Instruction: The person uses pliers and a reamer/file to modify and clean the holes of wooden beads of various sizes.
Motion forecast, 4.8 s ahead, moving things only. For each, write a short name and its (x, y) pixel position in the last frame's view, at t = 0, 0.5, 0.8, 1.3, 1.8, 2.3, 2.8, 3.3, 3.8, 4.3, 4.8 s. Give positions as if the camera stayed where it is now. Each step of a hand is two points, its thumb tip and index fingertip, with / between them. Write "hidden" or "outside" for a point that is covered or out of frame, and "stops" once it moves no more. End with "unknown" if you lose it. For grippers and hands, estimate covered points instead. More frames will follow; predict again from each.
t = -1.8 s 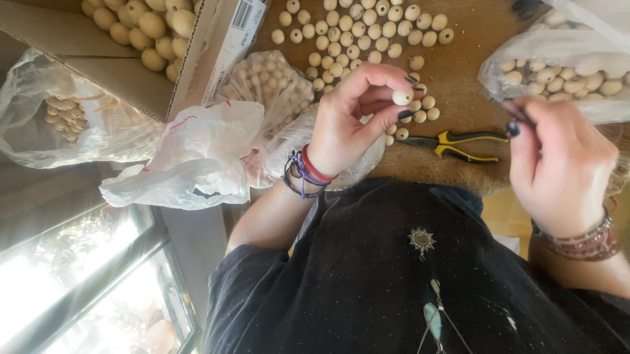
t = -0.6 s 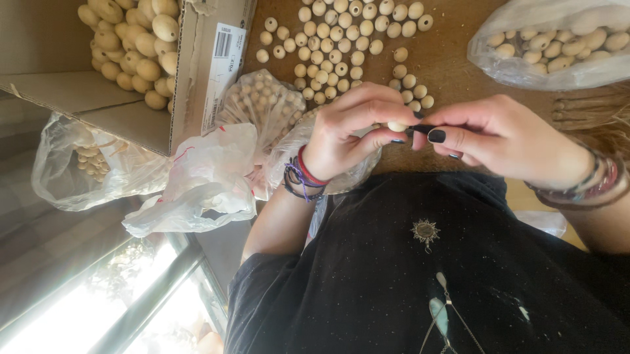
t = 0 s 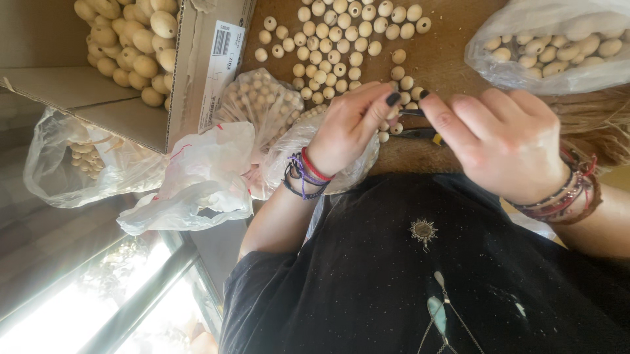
yellow-handled pliers: (436, 138) (436, 138) (436, 138) (436, 138) (435, 137) (474, 116) (457, 120) (458, 136) (459, 123) (446, 127) (425, 144)
black tweezers: (415, 112) (459, 67) (462, 72) stops
round wooden bead: (392, 112) (388, 94) (399, 100) (394, 101) (391, 106) (383, 107) (391, 119) (398, 130) (389, 117) (388, 112) (388, 107)
left hand: (387, 100)/(388, 117) (380, 90)/(403, 93) (394, 102)/(404, 98) (384, 102)/(403, 93) (394, 118)/(386, 98) (391, 118)/(389, 95) (405, 130)/(397, 106) (409, 141)/(400, 119) (400, 126)/(393, 102) (366, 103)/(376, 133) (391, 115)/(404, 101)
right hand: (442, 101)/(431, 99) (470, 100)/(463, 67) (411, 117)/(409, 95) (435, 117)/(435, 95) (454, 149)/(454, 119) (511, 109)/(498, 94) (505, 108)/(483, 99) (475, 133)/(464, 108) (464, 136)/(455, 114) (457, 139)/(448, 114) (436, 152)/(445, 130)

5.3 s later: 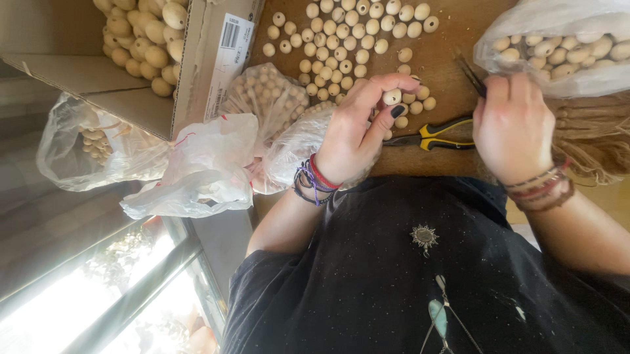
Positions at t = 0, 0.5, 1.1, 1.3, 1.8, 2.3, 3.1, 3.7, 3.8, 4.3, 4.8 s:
black tweezers: (475, 80) (444, 118) (437, 126) (436, 120) (426, 131) (427, 120) (439, 98) (464, 100) (459, 102) (447, 105) (458, 91)
round wooden bead: (392, 96) (400, 108) (399, 118) (397, 112) (402, 121) (403, 112) (406, 114) (407, 120) (407, 121) (412, 120) (410, 106)
left hand: (392, 105)/(411, 85) (399, 115)/(424, 92) (398, 126)/(424, 107) (398, 121)/(402, 104) (406, 138)/(412, 115) (406, 119)/(407, 105) (411, 129)/(399, 110) (413, 131)/(403, 121) (416, 131)/(402, 122) (417, 129)/(404, 122) (409, 119)/(405, 118)
right hand: (484, 102)/(494, 86) (475, 117)/(466, 115) (481, 111)/(462, 119) (482, 107)/(459, 113) (437, 142)/(424, 159) (446, 117)/(444, 117) (433, 120)/(437, 108) (420, 116)/(413, 124) (418, 121)/(414, 123) (410, 141)/(423, 133) (437, 120)/(441, 105)

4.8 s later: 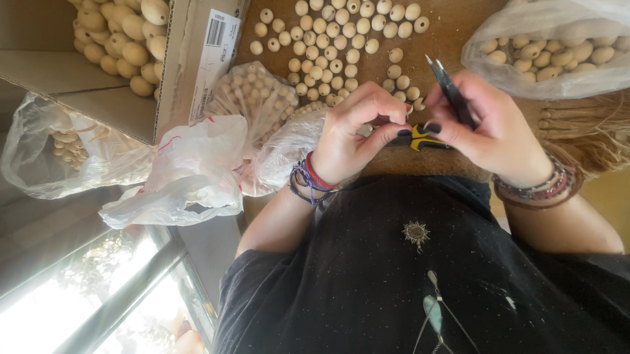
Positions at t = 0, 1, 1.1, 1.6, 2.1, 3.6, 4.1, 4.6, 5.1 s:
yellow-handled pliers: (418, 138) (433, 143) (446, 144) (454, 117) (453, 119) (482, 116) (480, 128) (463, 138) (439, 139)
black tweezers: (452, 93) (457, 72) stops
round wooden bead: (407, 109) (380, 101) (373, 96) (400, 118) (398, 115) hidden hidden hidden hidden
left hand: (405, 123)/(401, 122) (383, 115)/(385, 89) (375, 110)/(380, 84) (403, 130)/(404, 103) (400, 126)/(401, 104) (407, 66)/(417, 107) outside (425, 20)/outside (434, 50)/(451, 27)
right hand: (431, 123)/(434, 107) (445, 155)/(447, 130) (450, 157)/(459, 131) (482, 124)/(472, 90) (489, 122)/(472, 94) (484, 131)/(476, 101) (488, 142)/(477, 113) (474, 150)/(456, 127) (457, 146)/(449, 125)

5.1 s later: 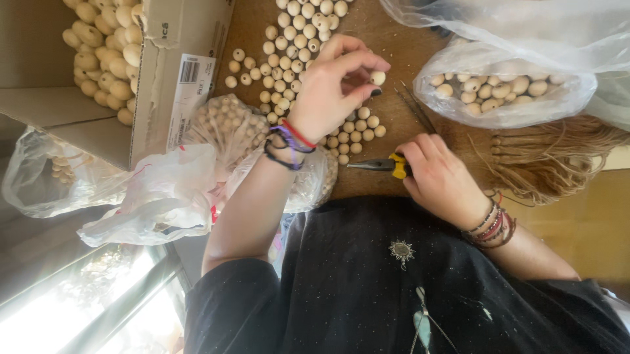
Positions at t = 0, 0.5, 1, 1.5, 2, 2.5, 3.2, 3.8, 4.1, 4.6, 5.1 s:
yellow-handled pliers: (396, 165) (383, 157) stops
round wooden bead: (378, 78) (347, 112) (328, 111) (320, 100) hidden hidden hidden hidden hidden hidden hidden
round wooden bead: hidden (354, 130) (369, 119) (379, 97) hidden hidden (410, 127) (388, 134) hidden hidden hidden
handful of wooden beads: hidden hidden hidden hidden hidden (372, 83) (380, 113) (379, 113) (376, 105) (370, 93) (370, 116)
round wooden bead: hidden hidden hidden hidden hidden hidden (343, 113) (317, 115) hidden hidden hidden
round wooden bead: hidden hidden hidden hidden hidden hidden hidden hidden hidden (332, 100) (328, 114)
left hand: (375, 89)/(384, 70) (344, 129)/(362, 105) (333, 126)/(333, 99) (314, 110)/(335, 85) (335, 76)/(332, 62) (331, 81)/(339, 66) (341, 121)/(346, 105) (316, 109)/(325, 105) (312, 86)/(319, 72) (332, 107)/(333, 91) (325, 126)/(335, 106)
right hand: (410, 173)/(401, 153) (377, 150)/(389, 125) (380, 127)/(367, 109) (387, 99)/(375, 87) (370, 58)/(363, 39) (369, 94)/(365, 78) (381, 122)/(374, 107) (385, 113)/(369, 112) (377, 83)/(358, 78) (366, 97)/(359, 95) (373, 113)/(358, 117)

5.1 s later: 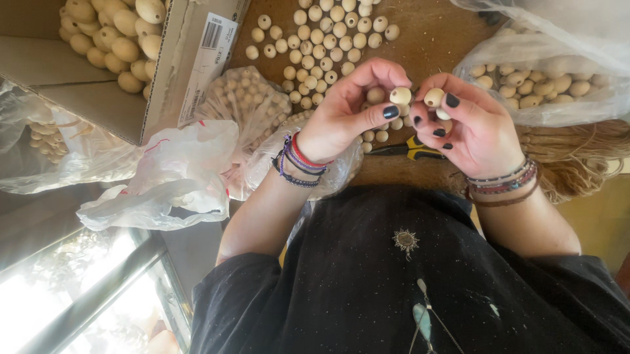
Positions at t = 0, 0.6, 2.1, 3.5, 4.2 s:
handful of wooden beads: (438, 102) (441, 93) hidden (438, 93) (453, 91)
round wooden bead: (400, 96) (404, 78) hidden hidden hidden
round wooden bead: hidden hidden hidden (412, 79) (391, 76)
left hand: (396, 110)/(407, 88) (398, 83)/(418, 69) outside (402, 92)/(419, 65) (378, 76)/(399, 72)
right hand: (443, 100)/(423, 102) (447, 85)/(433, 85) outside (435, 99)/(441, 82) (464, 77)/(443, 104)

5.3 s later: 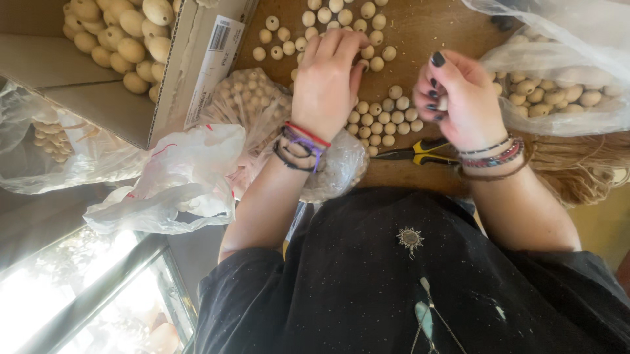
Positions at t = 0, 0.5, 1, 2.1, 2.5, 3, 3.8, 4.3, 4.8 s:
handful of wooden beads: (442, 102) (440, 98) (438, 93) (439, 97) hidden hidden (446, 113) (438, 119) (468, 120)
round wooden bead: hidden hidden hidden hidden hidden hidden (388, 97) (399, 96) (409, 95)
left hand: (363, 62)/(368, 48) (367, 69)/(366, 56) (376, 75)/(387, 57) (387, 75)/(401, 54) (396, 96)/(399, 93) (392, 99)/(401, 89) (395, 111)/(398, 90) (421, 106)/(439, 82) (402, 105)/(424, 96)
right hand: (431, 63)/(428, 87) (398, 67)/(403, 51) (425, 92)/(430, 81) (455, 72)/(433, 81) (448, 85)/(446, 75) (419, 99)/(429, 86) (454, 101)/(434, 99) (443, 108)/(432, 112) (425, 113)/(462, 93)

